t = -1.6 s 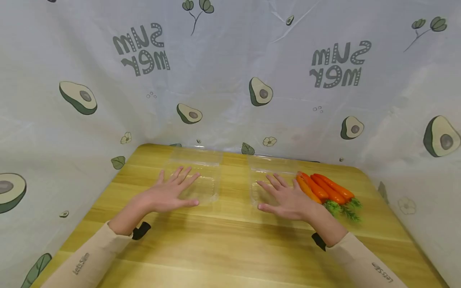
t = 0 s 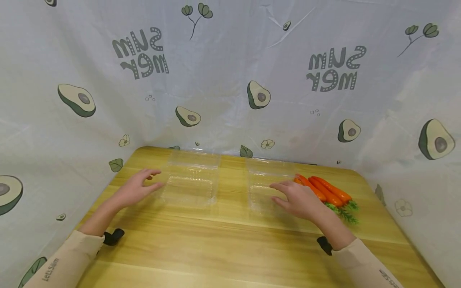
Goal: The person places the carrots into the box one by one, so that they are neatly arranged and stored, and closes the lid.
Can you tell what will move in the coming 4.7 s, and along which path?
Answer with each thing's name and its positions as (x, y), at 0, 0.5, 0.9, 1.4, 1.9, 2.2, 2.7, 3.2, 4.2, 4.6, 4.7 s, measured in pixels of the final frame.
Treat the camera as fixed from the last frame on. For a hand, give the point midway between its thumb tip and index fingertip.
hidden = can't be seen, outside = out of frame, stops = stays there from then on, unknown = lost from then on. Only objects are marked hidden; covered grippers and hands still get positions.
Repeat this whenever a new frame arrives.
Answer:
right hand: (281, 195) (287, 193) (297, 189) (310, 185) (320, 187) (323, 193) (321, 197) (320, 198) (318, 198) (319, 199) (322, 199)

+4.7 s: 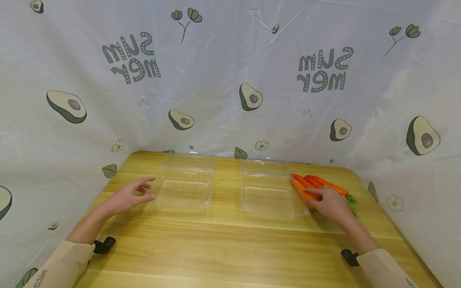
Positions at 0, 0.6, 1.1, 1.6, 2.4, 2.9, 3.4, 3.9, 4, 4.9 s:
right hand: (316, 198) (322, 195) (320, 198) (326, 196) (329, 202) stops

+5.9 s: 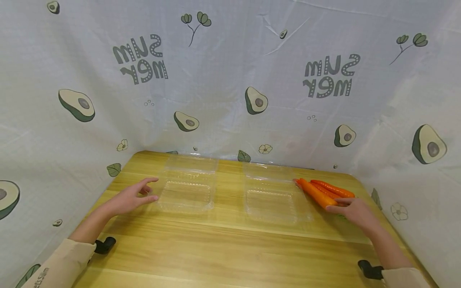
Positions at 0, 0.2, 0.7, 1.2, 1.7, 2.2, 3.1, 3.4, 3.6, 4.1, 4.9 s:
light orange carrot with green top: (318, 196) (320, 194) (319, 190) (305, 183) (291, 178) (275, 174) (248, 170) (239, 170) (233, 171) (219, 169) (204, 172)
right hand: (341, 204) (344, 203) (341, 197) (327, 191) (313, 187) (296, 181) (270, 176) (260, 176) (254, 175) (240, 173) (224, 175)

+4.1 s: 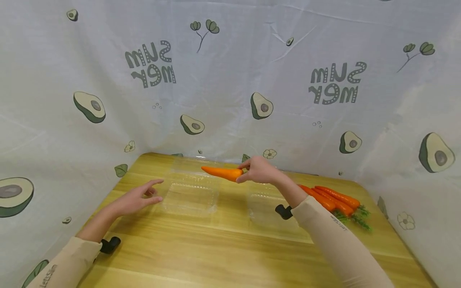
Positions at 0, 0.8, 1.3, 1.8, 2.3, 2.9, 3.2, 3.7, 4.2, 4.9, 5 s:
light orange carrot with green top: (223, 173) (208, 175) (200, 179) (193, 180) (190, 184) (188, 186) stops
right hand: (244, 177) (228, 179) (220, 183) (213, 184) (209, 186) (209, 190) (213, 194) (213, 193) (209, 191) (214, 186) (216, 186)

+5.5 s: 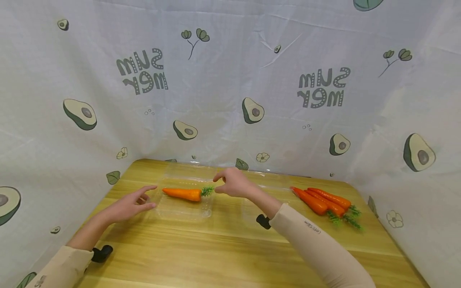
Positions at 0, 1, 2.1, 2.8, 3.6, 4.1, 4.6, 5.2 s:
right hand: (222, 188) (250, 186) (284, 189) (300, 191) (315, 195) (321, 199) (326, 202) (330, 206)

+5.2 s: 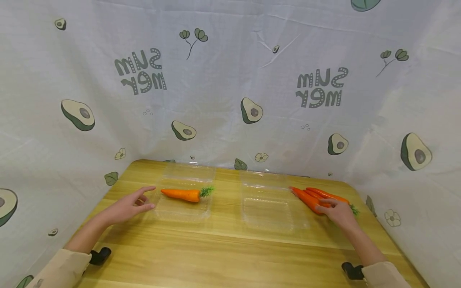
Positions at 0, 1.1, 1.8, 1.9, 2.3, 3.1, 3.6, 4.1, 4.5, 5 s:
dark orange carrot with green top: (309, 201) (309, 201) (308, 201) (308, 201) (307, 199) (309, 193) (309, 188) (301, 182) (292, 179) (277, 176)
right hand: (328, 205) (332, 206) (332, 208) (332, 208) (331, 208) (336, 201) (336, 196) (328, 191) (319, 188) (304, 183)

